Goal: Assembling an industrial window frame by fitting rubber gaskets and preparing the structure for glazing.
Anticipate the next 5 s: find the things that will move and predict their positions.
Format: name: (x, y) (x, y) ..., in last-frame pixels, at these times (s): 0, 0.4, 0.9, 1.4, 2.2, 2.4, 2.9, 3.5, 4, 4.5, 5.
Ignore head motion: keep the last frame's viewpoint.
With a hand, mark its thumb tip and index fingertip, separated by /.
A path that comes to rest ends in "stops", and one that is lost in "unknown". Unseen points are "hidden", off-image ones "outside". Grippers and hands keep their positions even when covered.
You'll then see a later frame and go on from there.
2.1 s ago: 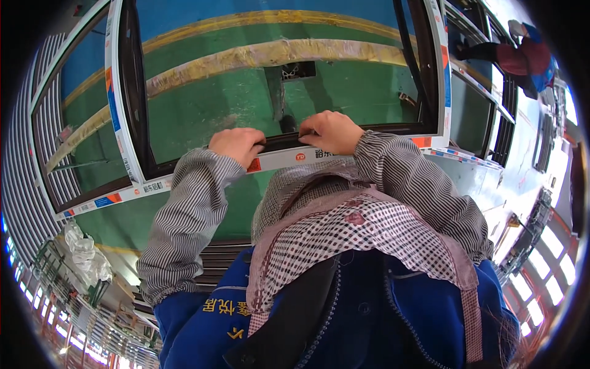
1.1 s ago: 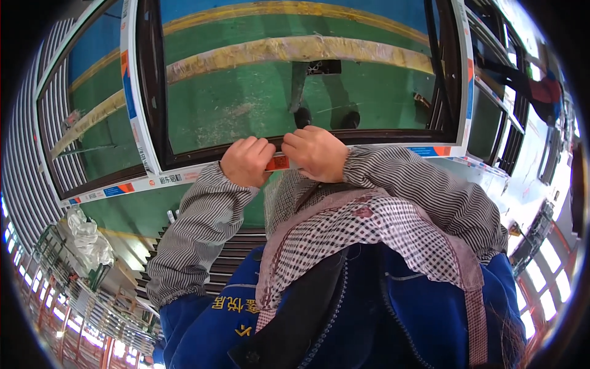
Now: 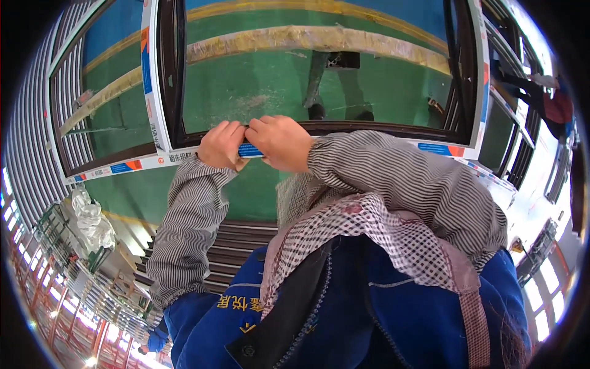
black rubber gasket strip: (245, 132) (341, 127) (337, 127) (312, 129) (391, 123) (366, 112) (374, 26) (374, 26) outside outside outside
left hand: (250, 148)/(241, 136) (327, 154)/(325, 129) (332, 151)/(336, 131) (305, 149)/(312, 133) (404, 155)/(409, 129) (408, 146)/(411, 122) (422, 128)/(415, 108) (426, 39)/(416, 29) outside outside outside
right hand: (264, 156)/(256, 140) (377, 150)/(380, 134) (371, 153)/(371, 136) (338, 151)/(339, 141) (429, 153)/(439, 141) (420, 142)/(425, 133) (484, 123)/(488, 109) (500, 61)/(499, 56) outside outside outside

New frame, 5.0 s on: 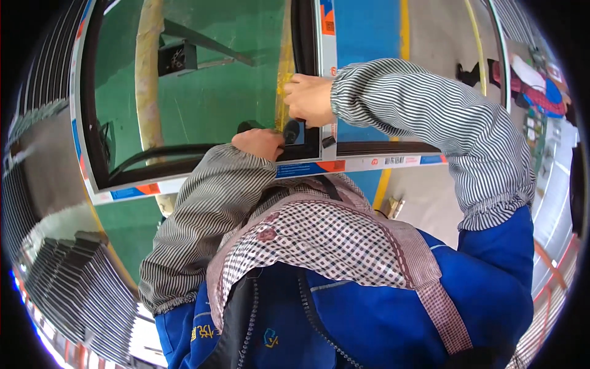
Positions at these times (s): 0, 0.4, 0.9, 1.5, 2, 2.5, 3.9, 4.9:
black rubber gasket strip: (293, 132) (310, 118) (317, 103) (318, 110) (310, 135) (296, 145) (244, 157) (213, 151)
left hand: (280, 152)/(279, 145) (310, 144)/(302, 141) (312, 139)/(309, 138) (312, 144)/(309, 140) (313, 147)/(307, 143) (282, 153)/(281, 144) (270, 164)/(278, 143) (230, 171)/(229, 159)
right hand: (311, 124)/(308, 116) (306, 107)/(303, 100) (314, 83)/(312, 80) (318, 86)/(314, 83) (307, 129)/(306, 124) (307, 140)/(307, 136) (289, 174)/(286, 145) (257, 174)/(249, 152)

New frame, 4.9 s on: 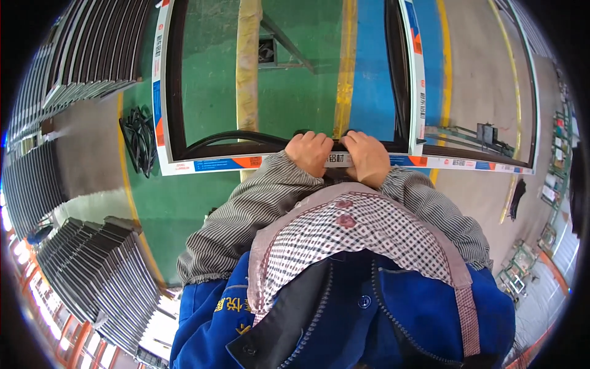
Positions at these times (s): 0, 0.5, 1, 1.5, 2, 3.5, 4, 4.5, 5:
black rubber gasket strip: (295, 144) (300, 143) (310, 145) (307, 142) (284, 141) (233, 149) (216, 149) (209, 148) (210, 147)
left hand: (323, 160)/(325, 148) (311, 162)/(313, 150) (310, 146)/(309, 142) (321, 169)/(306, 144) (281, 162)/(279, 139) (224, 165)/(223, 150) (205, 159)/(204, 155) (208, 160)/(201, 155) (203, 156)/(201, 152)
right hand: (349, 165)/(345, 143) (344, 169)/(335, 149) (336, 171)/(334, 145) (318, 162)/(319, 149) (305, 161)/(303, 146) (245, 169)/(241, 153) (230, 168)/(223, 155) (220, 162)/(214, 154) (221, 168)/(215, 151)

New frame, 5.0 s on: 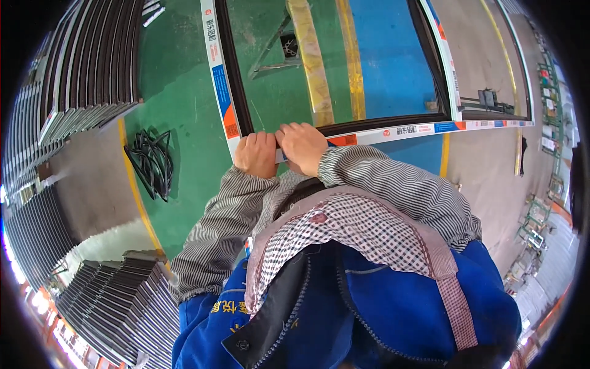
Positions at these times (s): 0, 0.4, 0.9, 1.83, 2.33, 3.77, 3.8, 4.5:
black rubber gasket strip: (278, 138) (277, 141) (336, 131) (307, 136) (393, 122) (399, 33) (397, 34) (416, 35)
left hand: (272, 149)/(270, 145) (276, 151)/(265, 145) (334, 148)/(328, 131) (303, 152)/(302, 139) (367, 147)/(360, 126) (396, 47)/(389, 45) (396, 47)/(390, 45) (422, 52)/(417, 54)
right hand: (291, 160)/(284, 142) (292, 159)/(286, 144) (352, 146)/(348, 131) (324, 150)/(320, 142) (421, 135)/(426, 122) (451, 24)/(446, 21) (444, 15)/(438, 12) (415, 20)/(410, 19)

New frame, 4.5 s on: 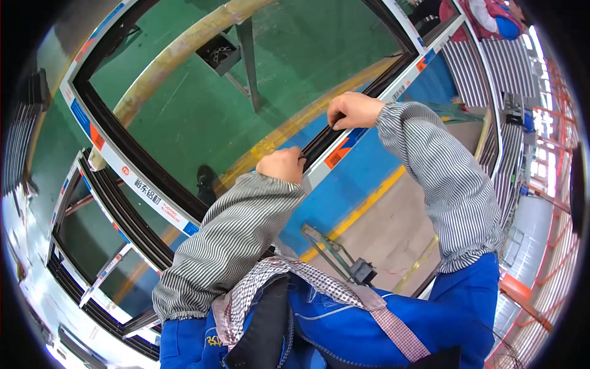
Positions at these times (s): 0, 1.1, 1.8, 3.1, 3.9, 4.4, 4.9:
black rubber gasket strip: (318, 141) (314, 148) (284, 175) (265, 195) (247, 211) (248, 210) (251, 205)
left hand: (301, 161)/(296, 159) (321, 184)/(303, 162) (290, 212)/(276, 178) (270, 223)/(269, 204) (259, 231)/(252, 219) (258, 230)/(243, 215) (259, 231)/(247, 217)
right hand: (338, 128)/(335, 123) (325, 136)/(330, 134) (291, 163)/(295, 161) (270, 202)/(278, 198) (248, 212)/(247, 208) (244, 203)/(241, 192) (243, 206)/(249, 200)

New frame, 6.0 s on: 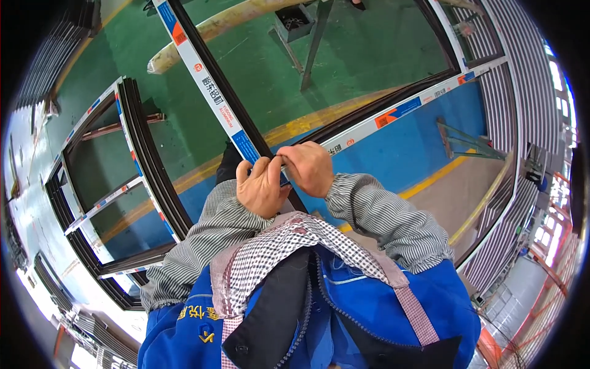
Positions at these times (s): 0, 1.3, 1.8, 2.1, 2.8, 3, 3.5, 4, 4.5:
black rubber gasket strip: (284, 157) (346, 124) (383, 105) (382, 107) (351, 119) (353, 119) (413, 90) stops
left hand: (286, 187)/(281, 157) (318, 134)/(315, 101) (377, 131)/(371, 110) (375, 132)/(374, 110) (339, 146)/(340, 127) (345, 150)/(338, 126) (408, 98)/(401, 95) (406, 96)/(403, 93) (407, 114)/(406, 95)
right hand: (284, 158)/(282, 151) (330, 133)/(330, 132) (377, 96)/(377, 95) (377, 93)/(381, 98) (351, 109)/(357, 109) (361, 105)/(366, 103) (419, 85)/(419, 84) (419, 89)/(420, 87) (414, 77)/(415, 82)

